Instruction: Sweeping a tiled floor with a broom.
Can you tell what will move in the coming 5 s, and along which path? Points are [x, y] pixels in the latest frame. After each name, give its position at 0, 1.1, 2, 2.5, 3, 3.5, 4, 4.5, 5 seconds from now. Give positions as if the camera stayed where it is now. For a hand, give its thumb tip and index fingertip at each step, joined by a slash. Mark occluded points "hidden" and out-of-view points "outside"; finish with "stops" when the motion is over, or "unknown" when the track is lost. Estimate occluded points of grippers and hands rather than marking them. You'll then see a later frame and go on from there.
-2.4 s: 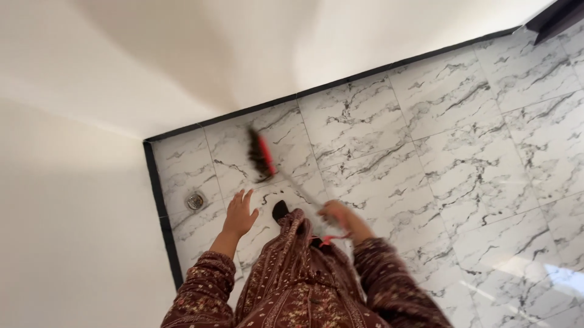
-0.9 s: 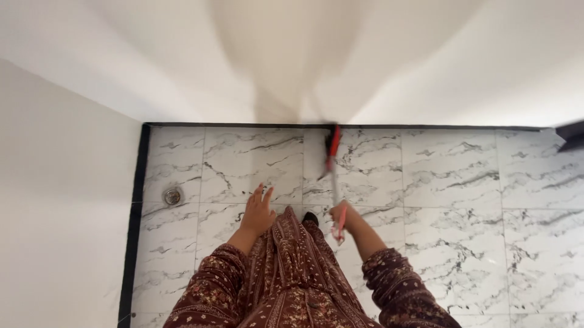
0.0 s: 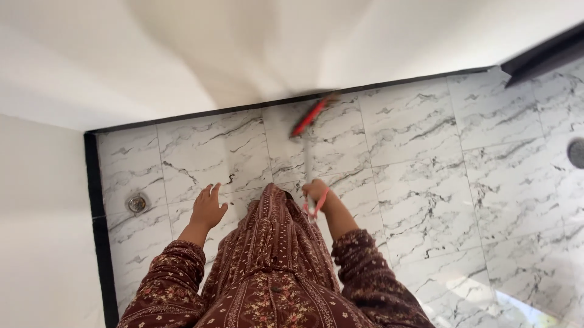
broom with red head and grey handle: [308, 144] [294, 221] [375, 326] outside outside outside outside outside outside
left hand: [227, 204]/[219, 182] [235, 265]/[234, 246] outside/[335, 319] outside/[365, 316] outside/[423, 314] [415, 306]/[424, 290] outside outside outside
right hand: [302, 187]/[303, 190] [299, 279]/[298, 275] outside outside outside outside outside outside outside

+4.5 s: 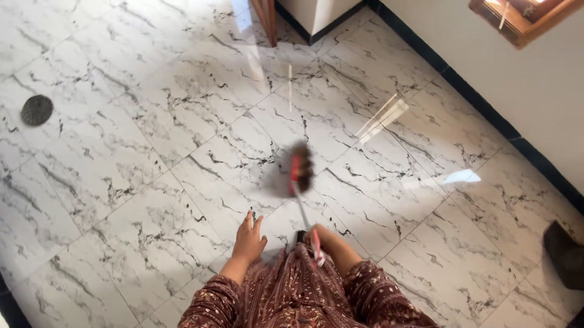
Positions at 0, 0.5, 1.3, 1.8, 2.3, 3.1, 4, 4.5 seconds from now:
broom with red head and grey handle: [299, 199] [319, 124] [290, 81] [390, 140] [391, 108] [492, 274] outside outside
left hand: [265, 235]/[261, 214] [332, 172]/[333, 171] [278, 112]/[277, 115] [345, 140]/[350, 138] [374, 122]/[372, 125] [466, 244]/[464, 247] [551, 294]/[543, 295] outside
right hand: [305, 241]/[310, 240] [340, 183]/[345, 183] [340, 168]/[349, 167] [370, 192]/[381, 192] [412, 211]/[420, 215] [421, 305]/[425, 316] outside outside

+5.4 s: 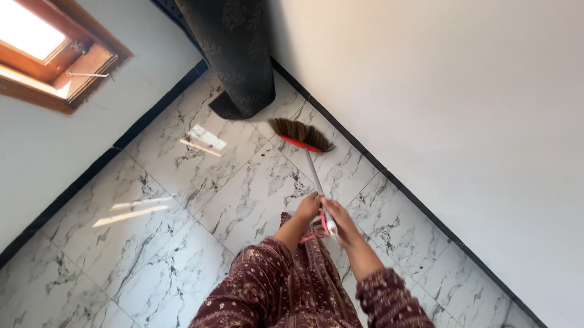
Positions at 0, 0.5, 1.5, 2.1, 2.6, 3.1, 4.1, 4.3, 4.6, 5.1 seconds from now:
broom with red head and grey handle: [312, 168] [315, 131] [277, 111] [172, 155] [171, 210] [29, 216] outside outside outside [76, 276]
left hand: [320, 192]/[314, 191] [238, 207]/[233, 200] [274, 164]/[266, 164] [237, 253]/[231, 258] [201, 274]/[199, 276] [139, 278]/[149, 280] outside [102, 324]/[118, 327] [105, 276]/[125, 274] [67, 245]/[89, 244]
right hand: [322, 200]/[318, 206] [347, 180]/[349, 172] [327, 129]/[322, 118] [221, 138]/[221, 135] [216, 205]/[208, 199] [76, 176]/[72, 174] outside [19, 293]/[23, 287] outside/[8, 320] outside/[2, 279]

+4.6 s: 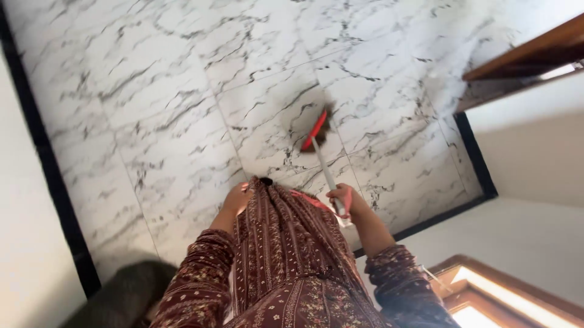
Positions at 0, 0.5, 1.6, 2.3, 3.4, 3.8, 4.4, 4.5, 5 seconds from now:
broom with red head and grey handle: [321, 158] [262, 202] [193, 264] [255, 188] [255, 180] [210, 234] [270, 179] [245, 177] [250, 180]
left hand: [254, 189]/[248, 181] [265, 231]/[258, 222] [230, 258]/[237, 264] [261, 241]/[260, 227] [259, 226]/[255, 215] [253, 230]/[260, 233] [250, 234]/[252, 221] [243, 229]/[242, 218] [271, 202]/[273, 203]
right hand: [327, 192]/[327, 192] [318, 228]/[319, 228] [328, 217]/[328, 196] [351, 220]/[360, 207] [337, 222]/[342, 206] [321, 238]/[322, 217] [322, 220]/[326, 199] [318, 217]/[322, 196] [328, 206]/[333, 189]

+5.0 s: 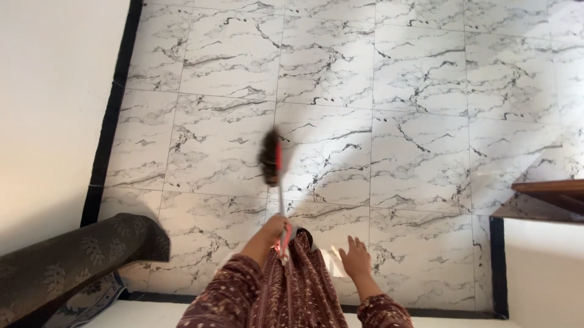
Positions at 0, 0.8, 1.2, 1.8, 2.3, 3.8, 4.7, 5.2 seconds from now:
broom with red head and grey handle: [279, 190] [232, 188] [277, 199] [233, 177] [329, 195] [245, 55] outside outside
left hand: [288, 219]/[289, 220] [249, 210]/[248, 209] [259, 222]/[262, 226] [243, 203]/[242, 202] [291, 220]/[296, 220] [241, 97]/[240, 96] [274, 7]/[272, 9] [225, 2]/[229, 4]
right hand: [340, 248]/[350, 235] [325, 233]/[335, 214] [358, 245]/[367, 228] [351, 245]/[359, 228] [366, 251]/[376, 237] [307, 110]/[320, 99] [325, 37]/[336, 36] [309, 33]/[320, 34]

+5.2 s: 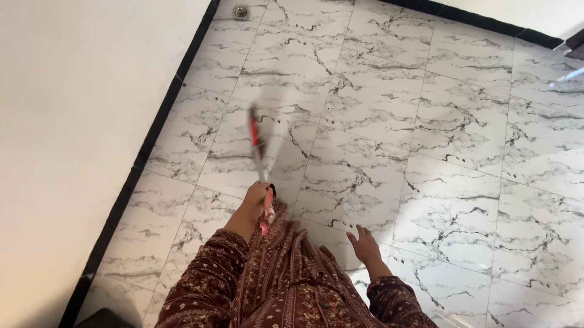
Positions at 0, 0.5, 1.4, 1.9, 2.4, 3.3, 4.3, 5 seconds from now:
broom with red head and grey handle: [260, 164] [278, 117] [253, 59] [349, 34] outside outside outside outside
left hand: [267, 182]/[270, 183] [278, 138]/[273, 140] [275, 76]/[277, 79] [315, 40]/[318, 51] [287, 13]/[285, 16] outside outside outside
right hand: [347, 232]/[358, 224] [336, 171]/[348, 169] [328, 109]/[336, 103] [356, 79]/[364, 76] [350, 59]/[357, 55] outside outside outside

